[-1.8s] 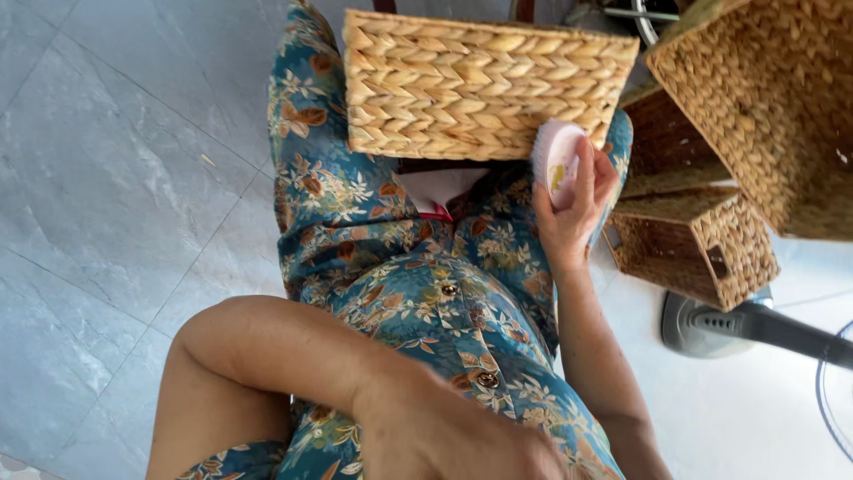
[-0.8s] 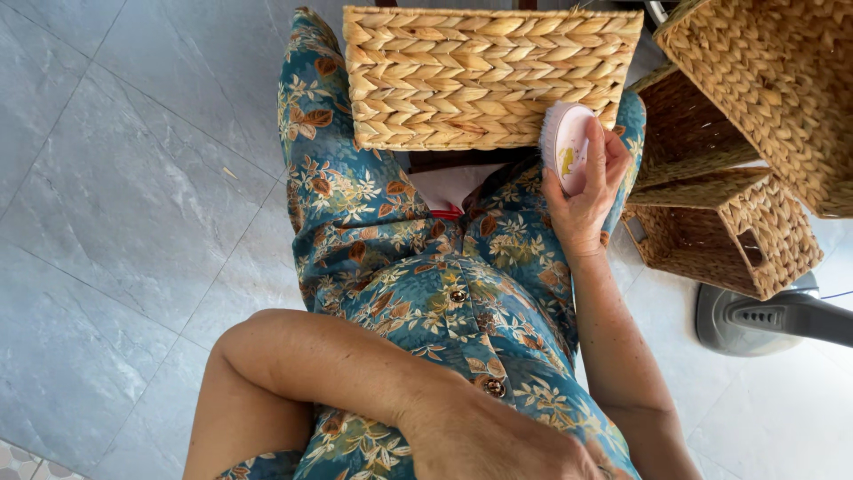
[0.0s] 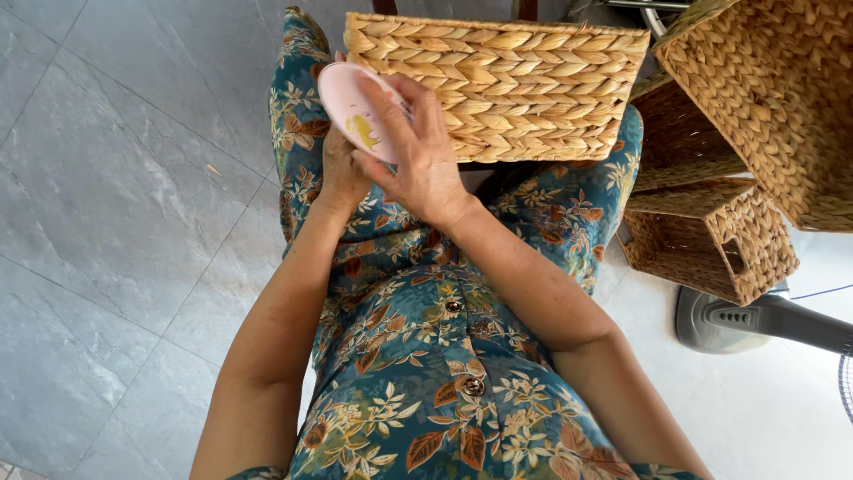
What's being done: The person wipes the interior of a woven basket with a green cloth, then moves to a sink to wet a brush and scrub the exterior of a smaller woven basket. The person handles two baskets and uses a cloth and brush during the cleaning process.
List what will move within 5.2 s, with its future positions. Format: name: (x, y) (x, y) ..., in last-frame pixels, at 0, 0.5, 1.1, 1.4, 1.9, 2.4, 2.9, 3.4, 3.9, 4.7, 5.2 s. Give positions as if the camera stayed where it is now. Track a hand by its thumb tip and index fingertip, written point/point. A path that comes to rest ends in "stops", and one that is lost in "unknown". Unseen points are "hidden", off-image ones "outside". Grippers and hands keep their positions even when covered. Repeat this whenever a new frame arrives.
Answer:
pink oval scrub brush: (363, 112) (447, 89) (412, 74) (523, 70) (386, 109) (400, 135) (501, 145) (630, 123) (648, 74) (494, 132) (504, 145)
left hand: (385, 129)/(351, 67) (382, 115)/(342, 61) (382, 115)/(343, 62) (381, 115)/(343, 69) (374, 121)/(350, 73) (360, 110)/(342, 60) (365, 110)/(344, 65) (374, 115)/(339, 63) stops
right hand: (381, 157)/(394, 82) (438, 122)/(477, 59) (420, 116)/(454, 45) (504, 97)/(555, 37) (394, 151)/(411, 80) (408, 172)/(433, 108) (479, 175)/(528, 122) (590, 136)/(660, 98) (602, 89)/(681, 47) (495, 158)/(545, 109) (490, 173)/(545, 128)

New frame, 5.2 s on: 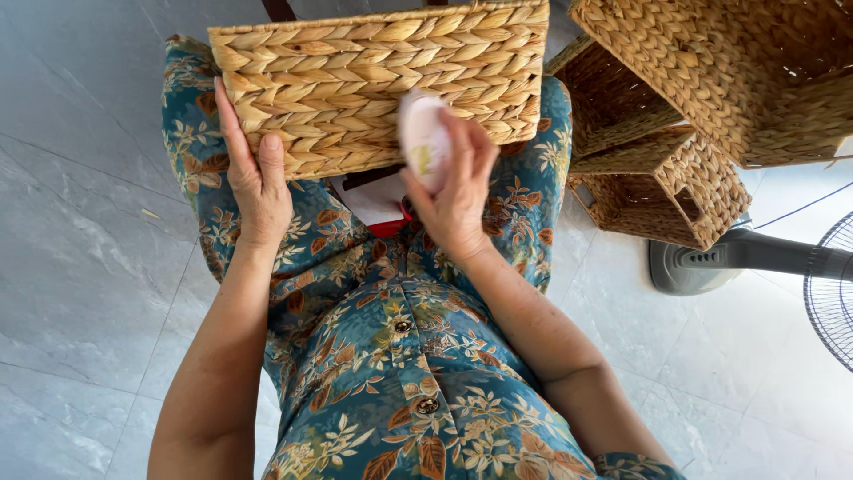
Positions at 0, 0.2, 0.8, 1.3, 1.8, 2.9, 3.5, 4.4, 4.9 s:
pink oval scrub brush: (426, 141) (503, 122) (468, 111) (419, 80) (363, 78) (354, 107) (392, 134) (336, 159) (331, 161)
rectangular woven basket: (384, 87) (387, 84) (388, 87) (392, 86) (395, 85) (404, 82) (404, 79) (399, 84) (403, 86)
left hand: (271, 135)/(219, 93) (273, 138)/(221, 95) (275, 136)/(221, 91) (276, 136)/(222, 89) (281, 133)/(225, 88) (275, 134)/(236, 85) (266, 131)/(237, 84) (262, 130)/(232, 78) (266, 131)/(233, 78)
right hand: (421, 172)/(462, 118) (476, 147)/(529, 99) (459, 138)/(501, 85) (419, 116)/(456, 51) (369, 118)/(401, 40) (351, 141)/(377, 67) (386, 166)/(417, 104) (354, 190)/(357, 123) (347, 186)/(361, 129)

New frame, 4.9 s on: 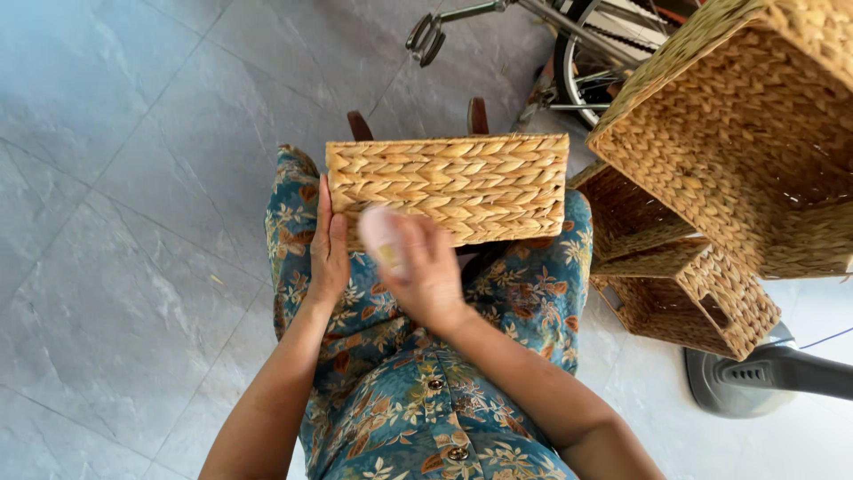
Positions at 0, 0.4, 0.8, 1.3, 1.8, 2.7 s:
pink oval scrub brush: (385, 243) (557, 223) (422, 232) (439, 224) (482, 213) (560, 174)
right hand: (394, 265)/(413, 219) (525, 236)/(568, 197) (425, 259)/(446, 205) (434, 247)/(463, 197) (471, 236)/(508, 191) (528, 186)/(577, 148)

